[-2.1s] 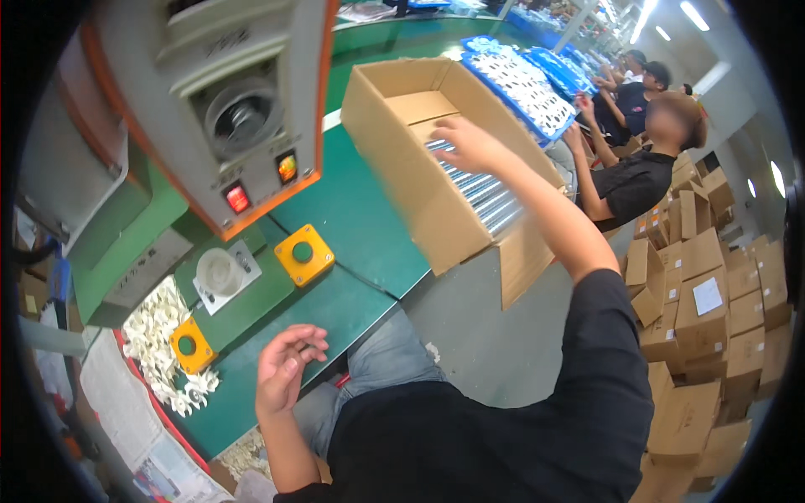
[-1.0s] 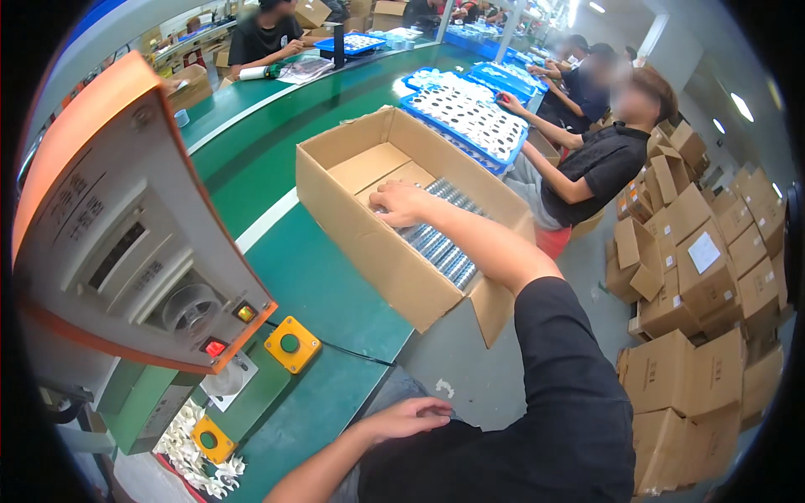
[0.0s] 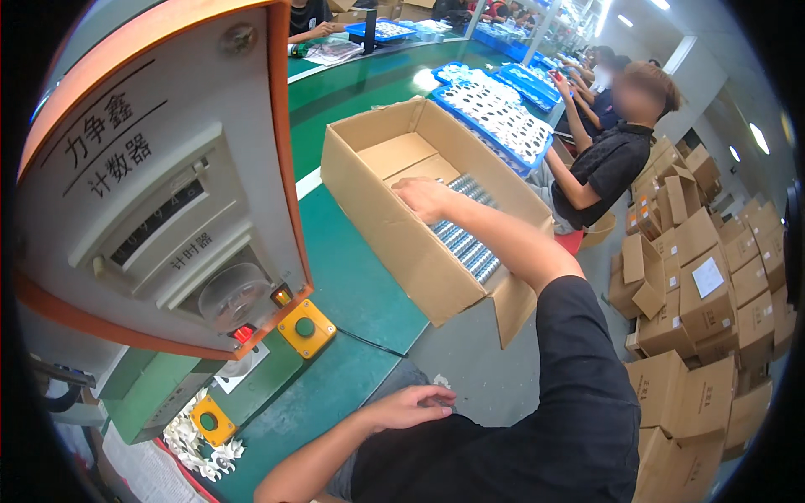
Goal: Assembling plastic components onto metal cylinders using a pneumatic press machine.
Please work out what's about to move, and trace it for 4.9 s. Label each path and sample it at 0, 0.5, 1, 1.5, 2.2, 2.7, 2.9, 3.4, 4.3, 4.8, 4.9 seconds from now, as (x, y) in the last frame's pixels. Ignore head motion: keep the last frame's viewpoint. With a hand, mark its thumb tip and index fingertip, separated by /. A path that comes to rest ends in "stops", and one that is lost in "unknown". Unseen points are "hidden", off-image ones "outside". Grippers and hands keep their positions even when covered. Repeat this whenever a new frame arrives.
stack of metal rings: hidden hidden (409, 198) (349, 175) hidden hidden hidden (302, 225) stops
short stack of metal rings: hidden hidden hidden hidden (430, 191) (430, 191) (430, 191) (430, 191) (382, 206) (411, 176) (409, 153)
right hand: (394, 215)/(393, 203) (399, 211)/(396, 200) (401, 201)/(407, 193) (352, 185)/(364, 166) (302, 224)/(301, 216) (316, 225)/(297, 219) (317, 225)/(298, 220) (414, 162)/(405, 151) (380, 217)/(382, 204) (412, 184)/(415, 171) (408, 166)/(411, 154)

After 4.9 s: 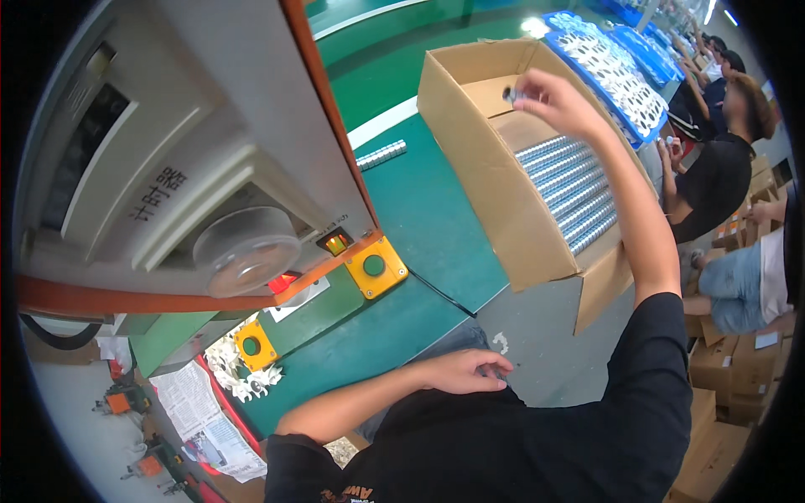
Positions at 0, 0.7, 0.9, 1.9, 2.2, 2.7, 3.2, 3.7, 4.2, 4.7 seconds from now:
stack of metal rings: (380, 156) hidden hidden hidden hidden hidden hidden (398, 169) hidden hidden
left hand: (501, 385)/(510, 371) (503, 388)/(512, 368) (504, 386)/(511, 366) (530, 351)/(532, 339) (529, 349)/(531, 338) (517, 369)/(524, 346) (495, 388)/(501, 360) (495, 382)/(501, 356) (491, 390)/(501, 362) (498, 390)/(512, 360)
right hand: (511, 108)/(516, 96) (422, 134)/(413, 131) (420, 141)/(410, 136) (145, 300)/(139, 297) (140, 321)/(135, 320) (174, 270)/(172, 267) (395, 174)/(391, 154) (389, 158)/(405, 148) (377, 154)/(379, 134) (443, 125)/(421, 129)

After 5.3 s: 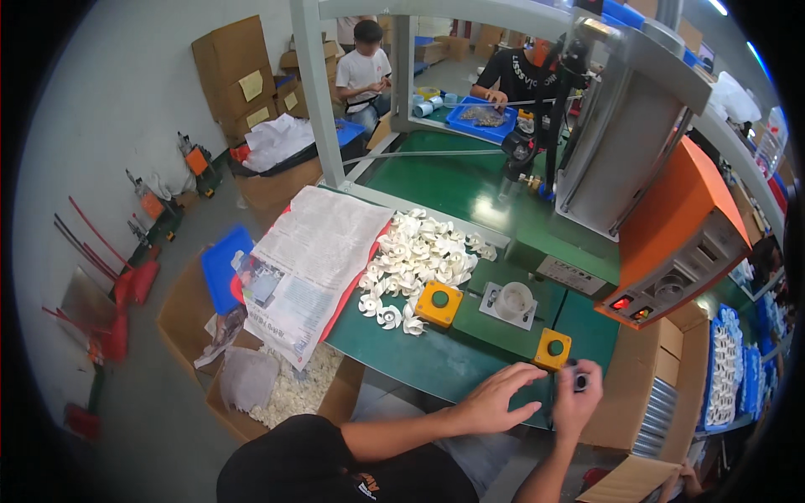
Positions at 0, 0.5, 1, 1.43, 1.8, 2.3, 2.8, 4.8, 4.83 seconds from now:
stack of metal rings: (580, 381) (495, 381) (503, 374) (508, 374) (525, 373) (507, 384) (515, 385) (508, 376) (508, 376)
short stack of metal rings: hidden (484, 362) (485, 360) (487, 373) (490, 378) (485, 371) stops
left hand: (534, 406)/(543, 373) (472, 379)/(488, 344) (476, 374)/(484, 353) (483, 390)/(493, 366) (492, 390)/(498, 372) (488, 384)/(492, 367) (480, 382)/(487, 363) (329, 404)/(317, 402) (328, 402)/(318, 403)
right hand: (561, 368)/(573, 367) (465, 372)/(491, 355) (469, 374)/(497, 352) (488, 375)/(497, 360) (524, 367)/(514, 363) (483, 385)/(503, 376) (497, 400)/(513, 386) (641, 459)/(660, 446) (656, 452)/(670, 440)

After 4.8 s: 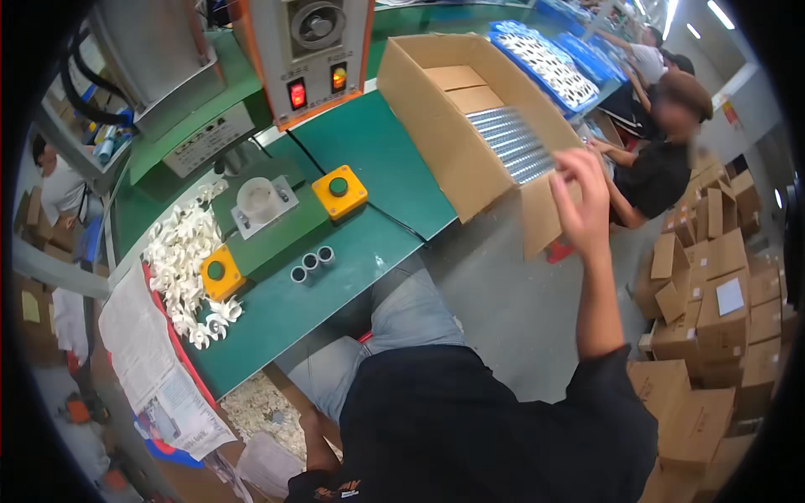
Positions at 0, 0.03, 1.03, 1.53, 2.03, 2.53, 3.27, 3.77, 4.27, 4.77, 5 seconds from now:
stack of metal rings: hidden hidden hidden hidden hidden hidden (476, 112) (516, 113) (241, 317) (251, 310) (253, 310)
right hand: (538, 185)/(542, 160) (546, 167)/(548, 146) (453, 129)/(455, 120) (446, 134)/(446, 126) (448, 138)/(448, 127) (452, 132)/(451, 125) (466, 113)/(482, 110) (527, 82)/(492, 102) (247, 316)/(254, 307) (244, 323)/(244, 297) (253, 325)/(244, 298)

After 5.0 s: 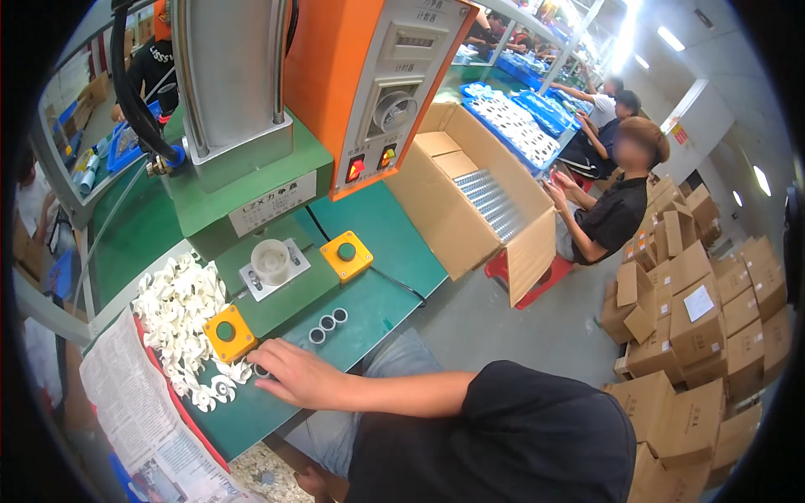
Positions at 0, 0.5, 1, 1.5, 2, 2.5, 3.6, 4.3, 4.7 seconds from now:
stack of metal rings: hidden hidden hidden hidden hidden (449, 182) (451, 185) (503, 221) (363, 291)
right hand: (262, 385)/(252, 357) (273, 380)/(249, 345) (315, 434)/(284, 393) (445, 175)/(438, 166) (425, 194)/(428, 194) (439, 188)/(448, 187) (440, 191)/(448, 188) (546, 201)/(489, 227) (382, 271)/(354, 298)

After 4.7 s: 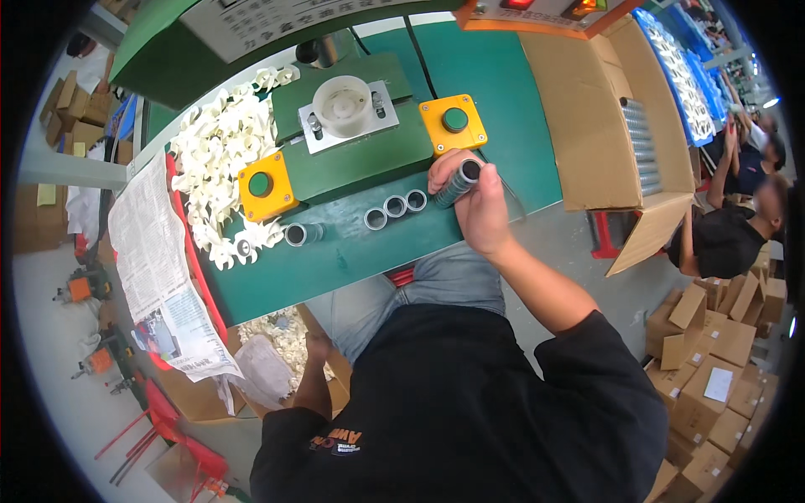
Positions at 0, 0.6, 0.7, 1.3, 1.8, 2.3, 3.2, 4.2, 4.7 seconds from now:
stack of metal rings: (458, 184) (461, 202) (450, 204) stops
short stack of metal rings: (630, 103) (630, 103) (630, 103) (630, 103) (630, 103) (613, 97) (618, 98) hidden hidden
left hand: (322, 333)/(321, 333) (324, 329)/(319, 329) (321, 331)/(315, 330) (313, 322)/(316, 319) (310, 323)/(320, 320) (304, 319)/(316, 314) (312, 333)/(305, 333) (326, 218)/(283, 205) (337, 211)/(314, 198)
right hand: (492, 165)/(441, 182) (452, 216)/(448, 178) (448, 214)/(447, 177) (480, 227)/(487, 180) (639, 99)/(636, 83) (607, 94)/(612, 97) (614, 88)/(615, 94) (482, 65)/(494, 65) (482, 78)/(493, 68)

